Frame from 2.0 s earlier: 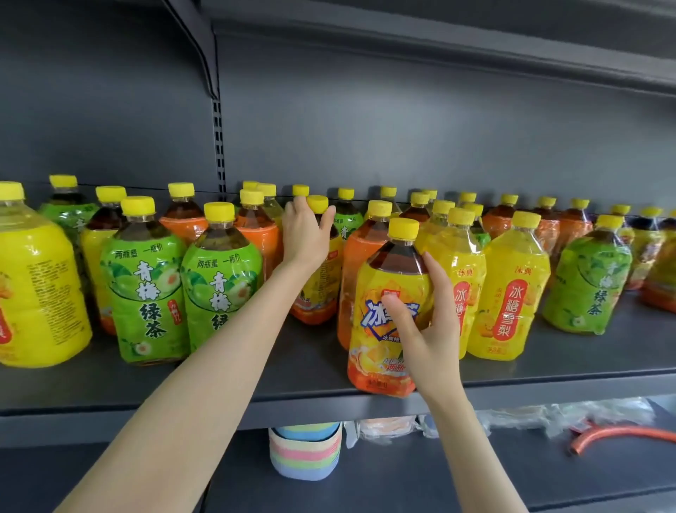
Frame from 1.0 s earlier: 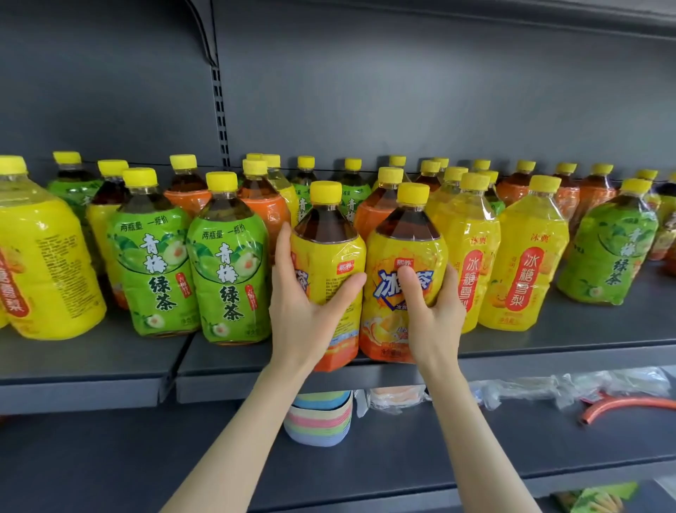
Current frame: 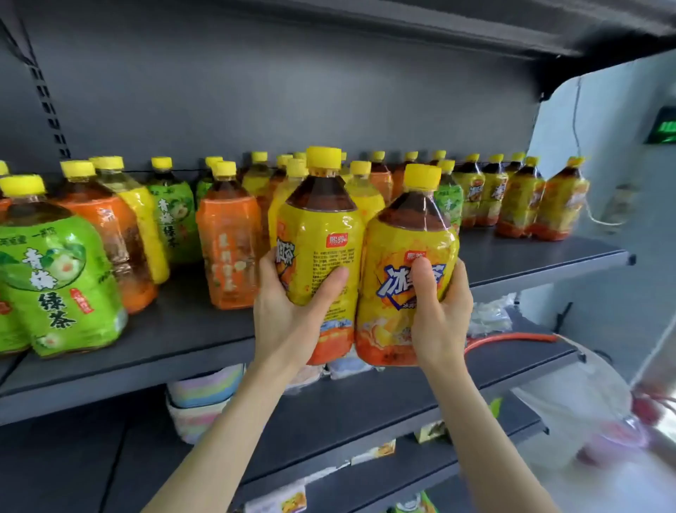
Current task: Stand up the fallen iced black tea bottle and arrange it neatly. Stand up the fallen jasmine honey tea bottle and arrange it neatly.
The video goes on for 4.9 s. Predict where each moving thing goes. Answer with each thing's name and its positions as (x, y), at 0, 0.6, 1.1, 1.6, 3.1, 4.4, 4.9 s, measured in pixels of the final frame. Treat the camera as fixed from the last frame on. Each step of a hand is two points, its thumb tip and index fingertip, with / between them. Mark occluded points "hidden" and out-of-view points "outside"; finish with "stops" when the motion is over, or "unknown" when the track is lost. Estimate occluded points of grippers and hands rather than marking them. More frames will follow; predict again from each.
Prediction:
iced black tea bottle: (406, 271) outside (617, 212) (607, 202) (621, 189) hidden hidden
iced black tea bottle: (319, 259) (597, 234) (560, 207) (557, 205) (588, 196) hidden hidden
yellow rock sugar pear bottle: (287, 206) (287, 206) (287, 206) (287, 206) (287, 206) (287, 206) (289, 230)
left hand: (343, 270)/(296, 238) (631, 240)/(558, 218) (583, 205)/(527, 201) (571, 207)/(516, 205) (576, 202)/(568, 203) (243, 223)/(231, 214) (234, 192)/(215, 182)
right hand: (419, 260)/(416, 252) outside/(666, 235) (621, 204)/(610, 205) (604, 195)/(585, 195) (600, 198)/(589, 197) (307, 193)/(305, 181) (276, 189)/(307, 170)

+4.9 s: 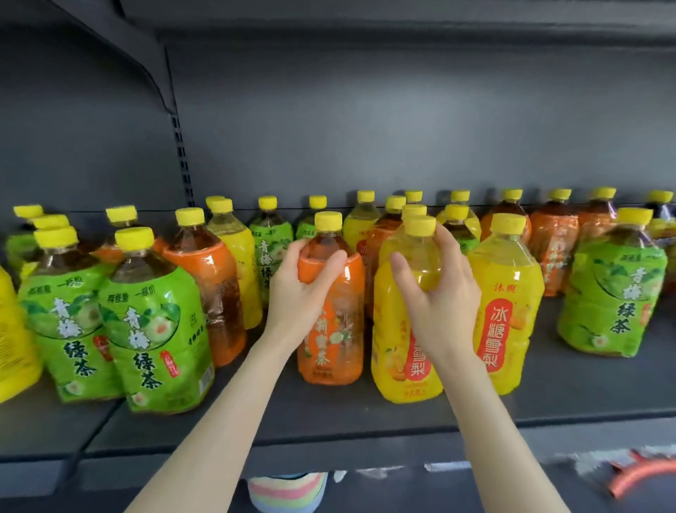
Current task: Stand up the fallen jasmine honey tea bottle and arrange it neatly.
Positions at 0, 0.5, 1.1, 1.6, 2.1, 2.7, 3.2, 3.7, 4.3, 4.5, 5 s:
orange jasmine honey tea bottle: (330, 301) (273, 320) (274, 317) (274, 317) (262, 329) (267, 319) (271, 318) (283, 320) (319, 346) (460, 379) outside
orange jasmine honey tea bottle: (384, 238) (384, 238) (384, 238) (384, 238) (384, 238) (391, 264) (396, 281) (366, 313) (422, 338) (593, 370) outside
yellow rock sugar pear bottle: (410, 312) (355, 302) (306, 293) stops
yellow rock sugar pear bottle: (431, 261) (431, 261) (408, 283) (404, 284) (355, 277) (345, 270) stops
left hand: (343, 253)/(320, 235) (282, 269)/(255, 243) (282, 265)/(255, 241) (285, 264)/(256, 241) (270, 274)/(243, 246) (272, 267)/(244, 245) (275, 266)/(246, 245) (291, 312)/(271, 286) (334, 347)/(306, 303) (504, 387)/(433, 327) outside
right hand: (395, 251)/(434, 225) (338, 243)/(373, 215) (360, 240)/(391, 209) (367, 245)/(404, 218) (311, 269)/(370, 224) (378, 213)/(411, 200) (390, 217)/(403, 223) (357, 313)/(379, 288) (413, 357)/(427, 332) (614, 402)/(578, 364) outside

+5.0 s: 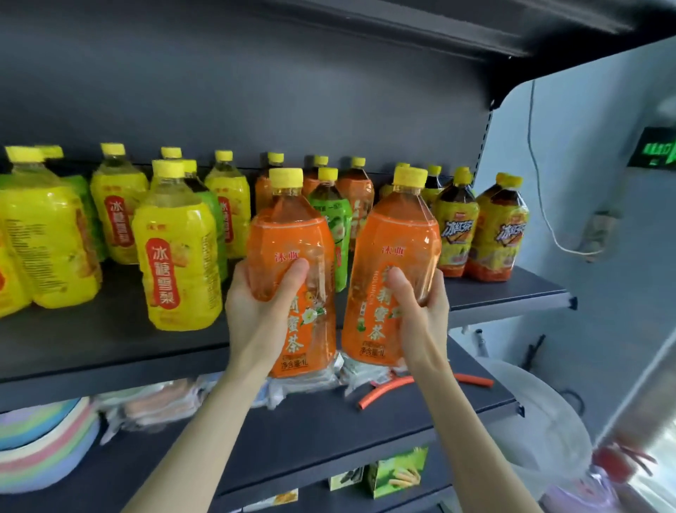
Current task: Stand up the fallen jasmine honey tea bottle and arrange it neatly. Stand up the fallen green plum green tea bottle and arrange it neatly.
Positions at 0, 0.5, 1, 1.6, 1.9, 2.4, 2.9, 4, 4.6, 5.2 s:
orange jasmine honey tea bottle: (292, 275) (302, 253) (349, 253) (378, 243) (376, 240) (378, 247) stops
orange jasmine honey tea bottle: (392, 271) (382, 232) (357, 215) stops
yellow rock sugar pear bottle: (177, 250) (177, 250) (177, 250) (177, 250) (177, 250) (177, 250) (183, 246) (127, 238) stops
green plum green tea bottle: (332, 227) (332, 227) (332, 227) (323, 234) (320, 234) (316, 246) (306, 253) (286, 245) (293, 246) (283, 254)
green plum green tea bottle: (210, 217) (210, 217) (210, 217) (210, 217) (210, 217) (210, 217) (210, 217) (198, 224) (222, 243) (206, 263)
left hand: (301, 261)/(282, 247) (325, 240)/(296, 226) (352, 238)/(337, 232) (333, 227)/(296, 221) (344, 231)/(305, 220) (330, 244)/(304, 229) (205, 252)/(157, 250) (193, 207)/(151, 180) (214, 165)/(194, 154) (229, 259)/(153, 210)
right hand: (389, 272)/(400, 259) (379, 232)/(385, 231) (402, 229)/(395, 224) (397, 238)/(397, 223) (391, 232)/(394, 220) (377, 244)/(382, 229) (312, 242)/(317, 228) (283, 234)/(296, 224) (293, 237)/(299, 226) (285, 245)/(286, 237)

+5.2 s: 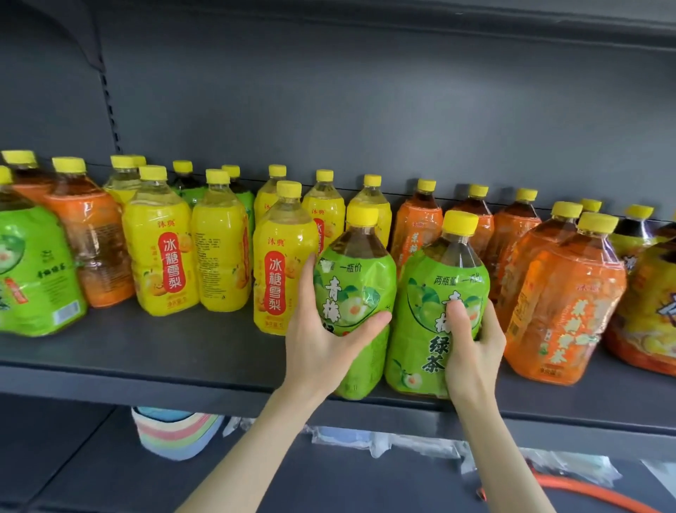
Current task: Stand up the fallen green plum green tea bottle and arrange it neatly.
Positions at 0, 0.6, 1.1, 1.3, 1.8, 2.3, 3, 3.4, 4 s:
yellow rock sugar pear bottle: (222, 244) (222, 244) (222, 244) (222, 244) (222, 244) (222, 244) (225, 244) (270, 251) (314, 251)
yellow rock sugar pear bottle: (284, 260) (284, 260) (284, 260) (284, 260) (284, 260) (284, 260) (314, 269) (351, 261) (366, 251)
green plum green tea bottle: (438, 308) (174, 284) (117, 276) (112, 270) (128, 271) stops
green plum green tea bottle: (354, 304) (49, 281) (5, 277) (26, 271) (45, 266) stops
left hand: (390, 314)/(319, 245) (52, 285)/outside (14, 281)/outside (31, 270)/outside (16, 259)/outside (158, 228)/(101, 181) (244, 183)/(199, 165) (276, 182)/(265, 178) (328, 181)/(315, 179)
right hand: (451, 304)/(445, 288) (151, 279)/(216, 253) (86, 264)/(159, 249) (92, 259)/(151, 241) (97, 263)/(161, 248) (248, 247)/(306, 229) (289, 251)/(331, 239) (331, 247)/(362, 236) (354, 239)/(377, 230)

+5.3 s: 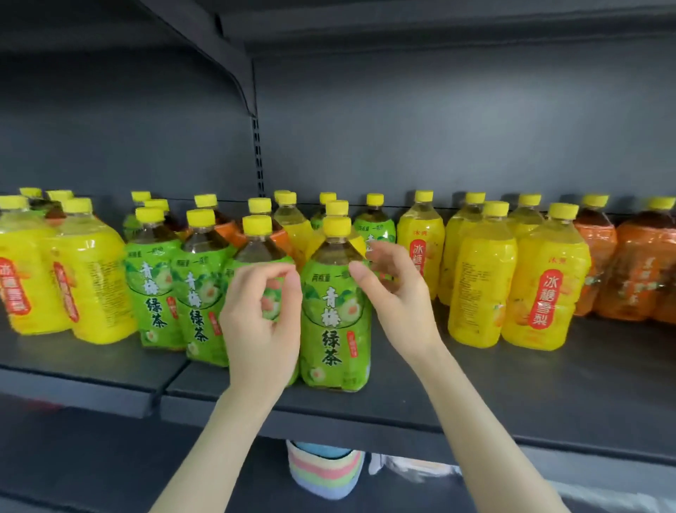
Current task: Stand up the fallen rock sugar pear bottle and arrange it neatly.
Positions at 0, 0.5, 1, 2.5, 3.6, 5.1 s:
yellow rock sugar pear bottle: (319, 243) (319, 243) (319, 243) (298, 294) (413, 315) (410, 313)
green plum green tea bottle: (336, 308) (374, 310) (400, 283) (371, 241) stops
green plum green tea bottle: (261, 301) (276, 304) (309, 307) (374, 289) stops
yellow rock sugar pear bottle: (294, 231) (294, 231) (294, 231) (294, 231) (297, 264) (284, 265)
left hand: (292, 272)/(294, 266) (297, 265)/(248, 235) (320, 271)/(296, 235) (301, 266)/(283, 240) (319, 190)/(273, 180) (283, 150)/(275, 154)
right hand: (348, 265)/(361, 244) (342, 281)/(397, 247) (380, 257)/(424, 241) (353, 292)/(383, 264) (417, 301)/(438, 278) (417, 302)/(433, 277)

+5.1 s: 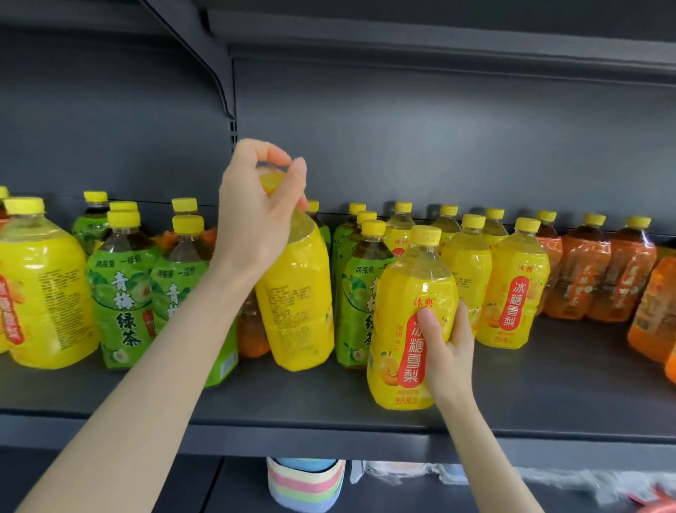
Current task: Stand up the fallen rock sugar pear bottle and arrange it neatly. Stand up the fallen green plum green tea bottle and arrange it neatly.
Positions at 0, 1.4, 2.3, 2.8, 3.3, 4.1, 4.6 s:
yellow rock sugar pear bottle: (412, 320) (550, 315) (519, 305) (514, 305) stops
yellow rock sugar pear bottle: (294, 275) (504, 309) (457, 298) (434, 289) stops
left hand: (298, 158)/(289, 162) (545, 293)/(465, 243) (488, 282)/(426, 252) (456, 276)/(413, 254) (469, 316)/(444, 296) (74, 388)/(85, 378) (115, 278)/(85, 249)
right hand: (422, 310)/(430, 286) (584, 303)/(567, 292) (550, 295)/(547, 278) (547, 297)/(539, 278) (559, 323)/(565, 294) (213, 359)/(198, 364) (155, 284)/(219, 254)

